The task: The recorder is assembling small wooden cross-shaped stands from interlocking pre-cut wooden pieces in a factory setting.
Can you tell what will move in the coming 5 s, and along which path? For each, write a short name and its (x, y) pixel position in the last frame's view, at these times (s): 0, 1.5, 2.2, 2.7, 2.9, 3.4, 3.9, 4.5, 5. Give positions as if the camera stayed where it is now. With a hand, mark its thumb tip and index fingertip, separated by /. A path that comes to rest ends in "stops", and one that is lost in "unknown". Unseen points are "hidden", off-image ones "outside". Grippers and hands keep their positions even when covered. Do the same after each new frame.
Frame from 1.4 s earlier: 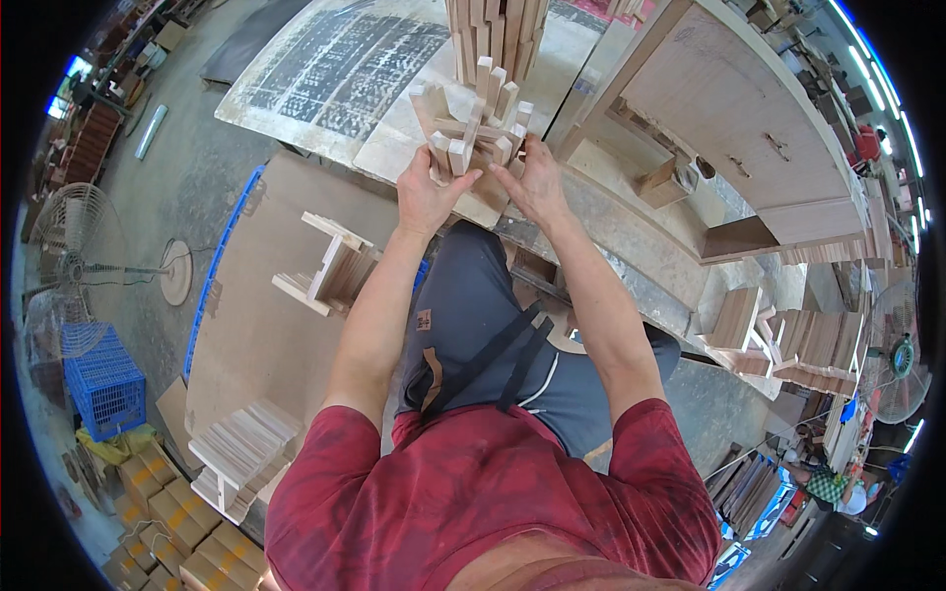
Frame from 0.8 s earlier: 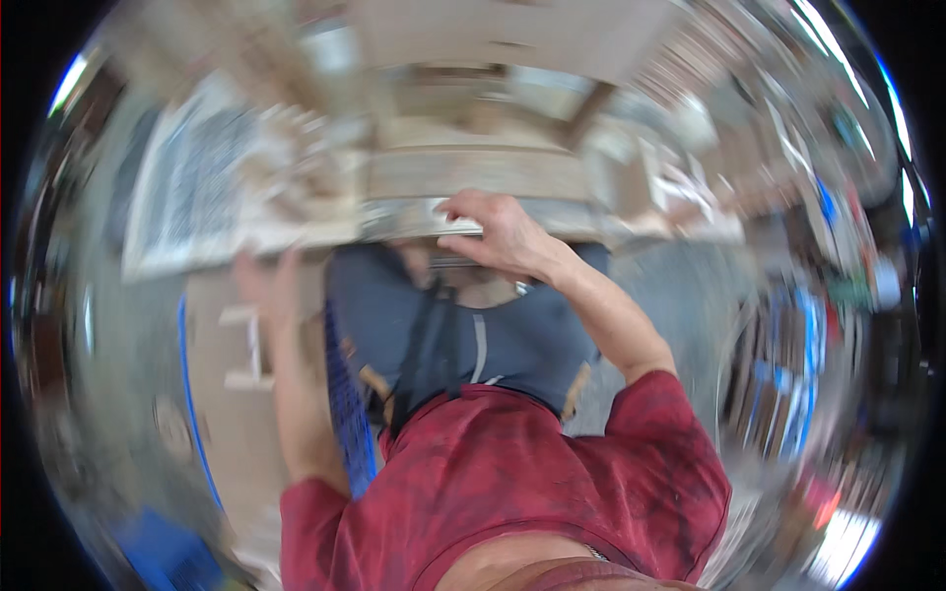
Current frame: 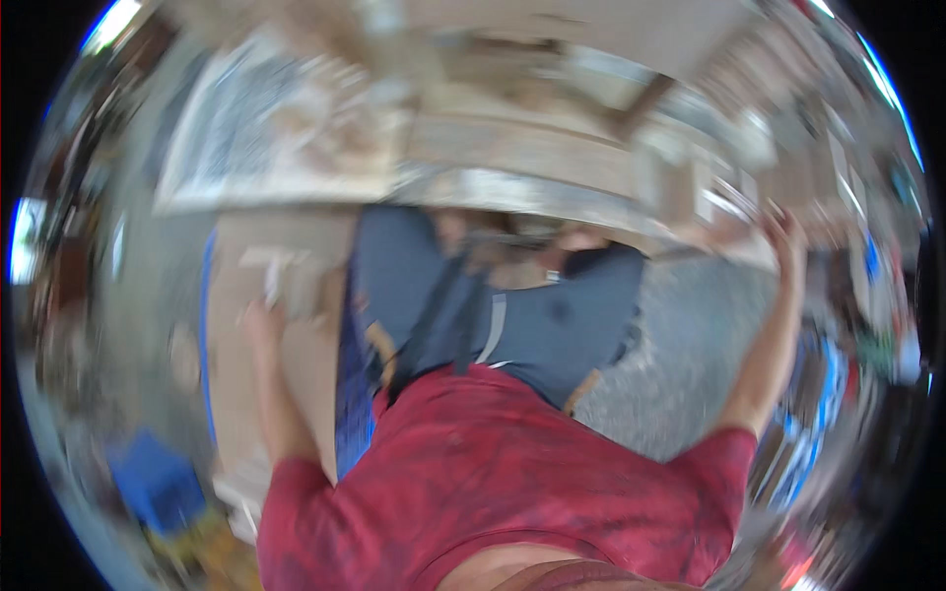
H-shaped wooden piece: (272, 284) (553, 249) (531, 229) (519, 198) (535, 150) (529, 71) (527, 69) (524, 71) (539, 75)
H-shaped wooden piece: (732, 204) (548, 226) (532, 224) (523, 198) (535, 153) (556, 80) (557, 80) (555, 77) (555, 86)
left hand: (279, 303)/(268, 305) (524, 273)/(526, 250) (513, 243)/(513, 247) (500, 197)/(501, 215) (491, 149)/(508, 150) (522, 83)/(502, 86) stops
right hand: (768, 212)/(770, 201) (566, 273)/(585, 266) (552, 267)/(571, 266) (539, 235)/(552, 224) (551, 182)/(567, 174) (560, 89)/(578, 86) (555, 90)/(578, 86) (554, 91)/(578, 95) (559, 99)/(583, 102)

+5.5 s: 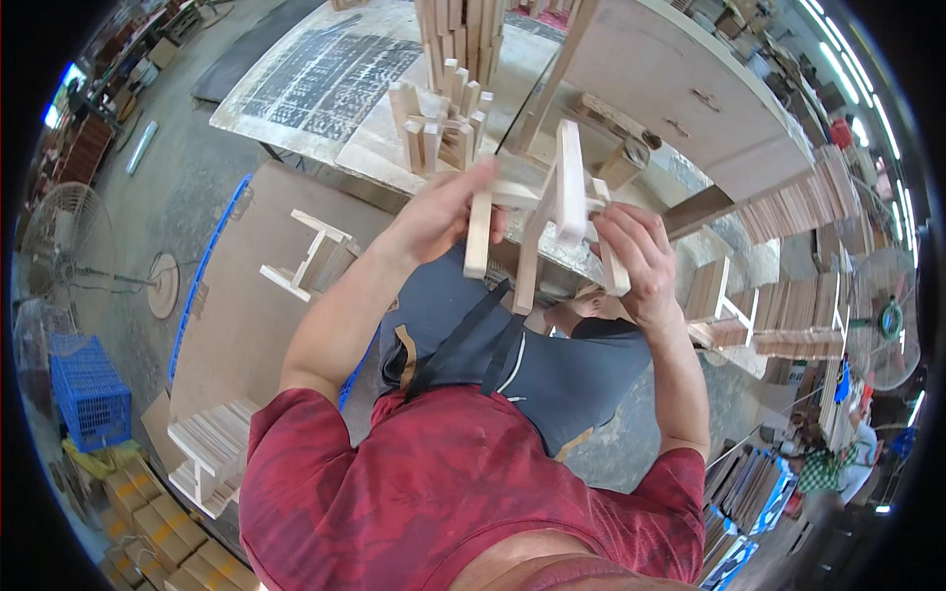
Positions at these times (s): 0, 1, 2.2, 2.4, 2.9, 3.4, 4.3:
H-shaped wooden piece: (535, 201) (452, 89) (444, 122) (453, 118) hidden hidden hidden
H-shaped wooden piece: (550, 199) (448, 87) (442, 114) (449, 109) hidden hidden hidden
H-shaped wooden piece: (309, 257) (309, 257) (309, 257) (309, 257) (309, 257) (309, 257) (205, 268)
H-shaped wooden piece: (736, 310) (736, 310) (736, 310) (736, 310) (736, 310) (734, 314) (554, 254)
left hand: (495, 175)/(501, 196) (443, 169)/(414, 149) (453, 164)/(407, 140) (460, 162)/(420, 143) (449, 155)/(410, 135) (438, 169)/(378, 150) (252, 287)/(262, 281)
right hand: (607, 247)/(599, 219) (497, 72)/(494, 65) (485, 86)/(503, 100) (496, 87)/(513, 96) (718, 304)/(725, 291) (741, 326)/(745, 315) (561, 283)/(563, 280)

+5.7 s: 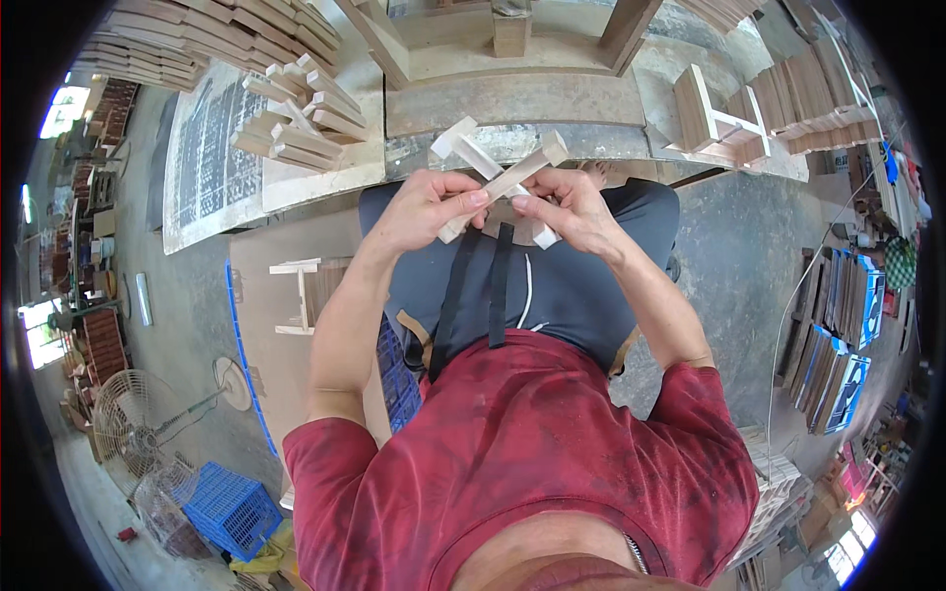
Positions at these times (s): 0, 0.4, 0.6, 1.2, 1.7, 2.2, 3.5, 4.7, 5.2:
nested bundle of wooden cross stands: (303, 118) (303, 118) (303, 118) (303, 118) (303, 118) (303, 118) (303, 118) (311, 111) (325, 109)
H-shaped wooden piece: (506, 180) (486, 166) (490, 153) (502, 135) (506, 140) (521, 52) (494, 15) (290, 26) (262, 70)
H-shaped wooden piece: (495, 174) (485, 158) (489, 147) (497, 131) (501, 136) (523, 50) (531, 18) (270, 48) (251, 88)
left hand: (487, 199)/(490, 212) (474, 169)/(482, 185) (475, 158)/(481, 175) (486, 145)/(486, 163) (493, 150)/(492, 174) (503, 83)/(481, 86) (498, 20)/(482, 26) (349, 133)/(288, 157) (350, 125)/(295, 139)
right hand: (519, 204)/(511, 195) (508, 180)/(503, 182) (511, 168)/(508, 177) (521, 149)/(517, 160) (526, 153)/(520, 162) (558, 54)/(535, 65) (535, 27)/(552, 32) (339, 11)/outside (271, 28)/(271, 20)

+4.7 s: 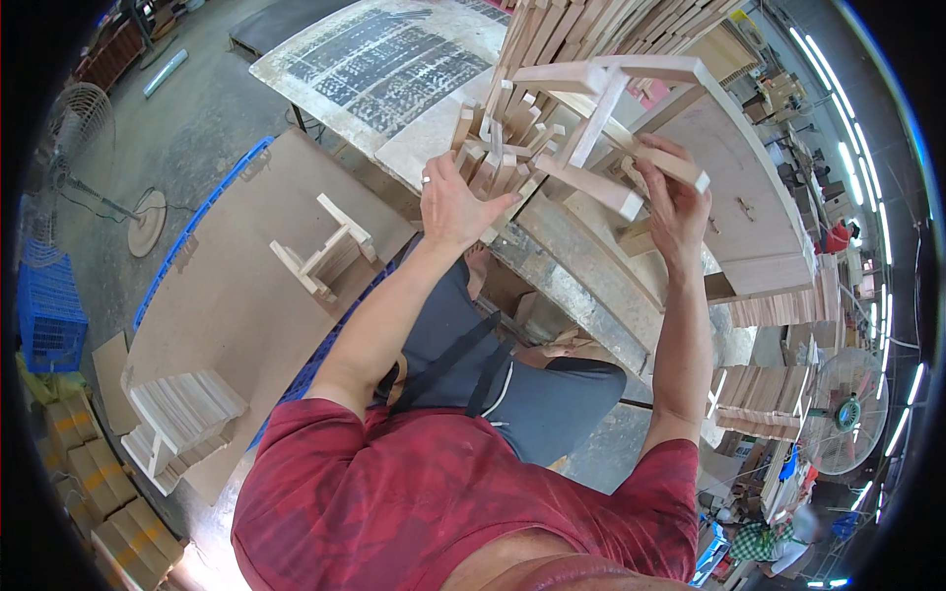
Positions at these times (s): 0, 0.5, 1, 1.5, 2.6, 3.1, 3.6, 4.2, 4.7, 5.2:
nested bundle of wooden cross stands: (498, 148) (497, 153) (494, 154) (494, 159) (488, 173) (486, 162) (486, 160) (498, 166) stops
H-shaped wooden piece: (606, 121) (545, 102) (522, 108) (518, 123) (513, 140) (509, 139) (511, 142) (529, 151) (521, 148) (522, 147)
H-shaped wooden piece: (596, 121) (537, 107) (522, 111) (516, 124) (506, 141) (504, 142) (508, 143) (523, 152) stops
left hand: (508, 195)/(454, 155) (506, 188)/(462, 147) (506, 189)/(462, 154) (507, 191)/(464, 155) (440, 95)/(474, 116) (430, 95)/(468, 109) (462, 127)/(471, 124) (479, 154)/(486, 123) (462, 129)/(481, 123) (471, 110)/(480, 117)
right hand: (641, 163)/(643, 146) (594, 101)/(591, 92) (562, 98)/(562, 95) (558, 113)/(561, 111) (550, 130)/(551, 130) (549, 134)/(551, 128) (553, 133)/(557, 128) (566, 138)/(568, 132) (559, 132)/(560, 131) (558, 132)/(562, 137)

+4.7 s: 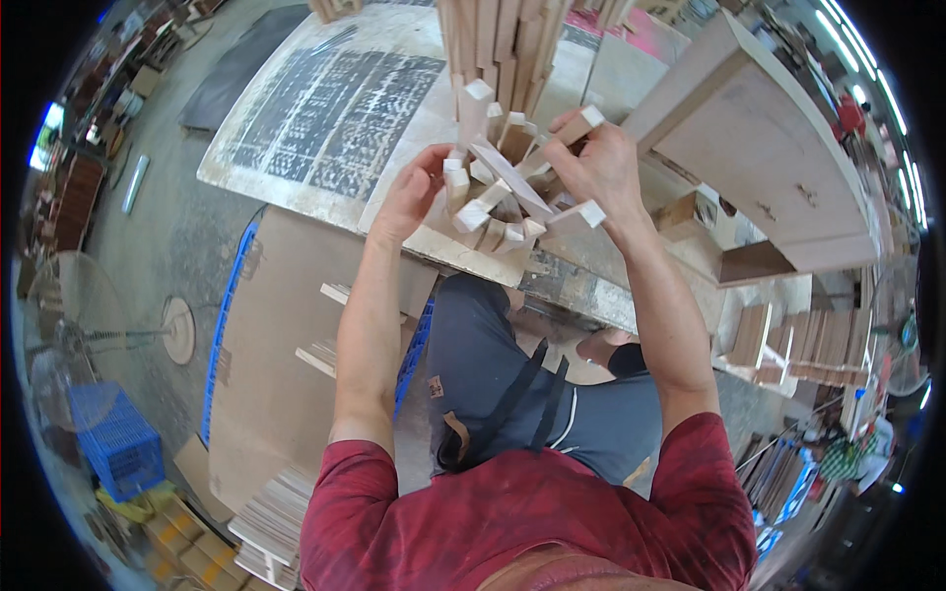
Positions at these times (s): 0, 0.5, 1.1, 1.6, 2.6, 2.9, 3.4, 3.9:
nested bundle of wooden cross stands: (495, 192) (496, 190) (501, 189) (496, 203) (493, 174) (484, 168) (482, 184) (485, 180)
H-shaped wooden piece: (517, 174) (518, 174) (521, 172) (517, 178) (485, 166) (479, 165) (481, 180) (491, 187)
H-shaped wooden piece: (510, 176) (513, 178) (518, 175) (516, 181) (492, 162) (484, 164) (481, 180) (485, 169)
left hand: (438, 174)/(460, 150) (442, 137)/(456, 139) (454, 132)/(468, 138) (450, 187)/(451, 142) (477, 178)/(445, 129) (464, 178)/(435, 126) (438, 188)/(421, 133) (448, 187)/(446, 168)
right hand: (557, 141)/(558, 135) (556, 143)/(563, 143) (560, 141)/(570, 141) (555, 141)/(569, 150) (559, 223)/(568, 161) (524, 228)/(549, 166) (513, 263)/(559, 185) (527, 251)/(534, 198)

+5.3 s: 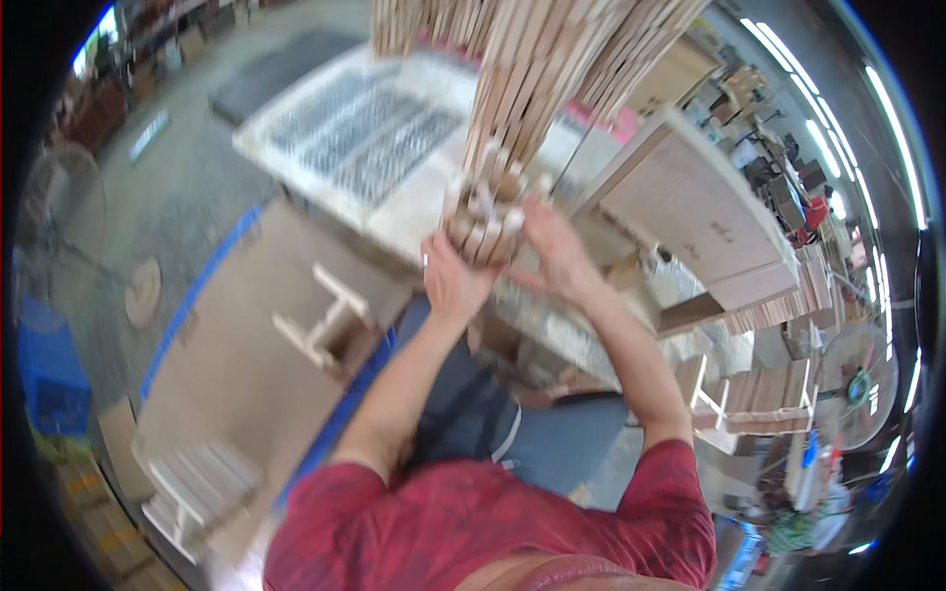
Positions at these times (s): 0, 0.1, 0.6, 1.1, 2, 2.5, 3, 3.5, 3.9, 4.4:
nested bundle of wooden cross stands: (488, 211) (489, 220) (480, 214) (488, 210) outside hidden hidden outside outside outside
left hand: (497, 265)/(444, 228) (495, 265)/(445, 231) (491, 261)/(446, 232) (488, 256)/(447, 224) (276, 26)/(233, 3) unknown
right hand: (515, 262)/(519, 215) (504, 256)/(510, 221) (494, 224)/(499, 218) (553, 312)/(556, 298) outside outside outside outside outside outside

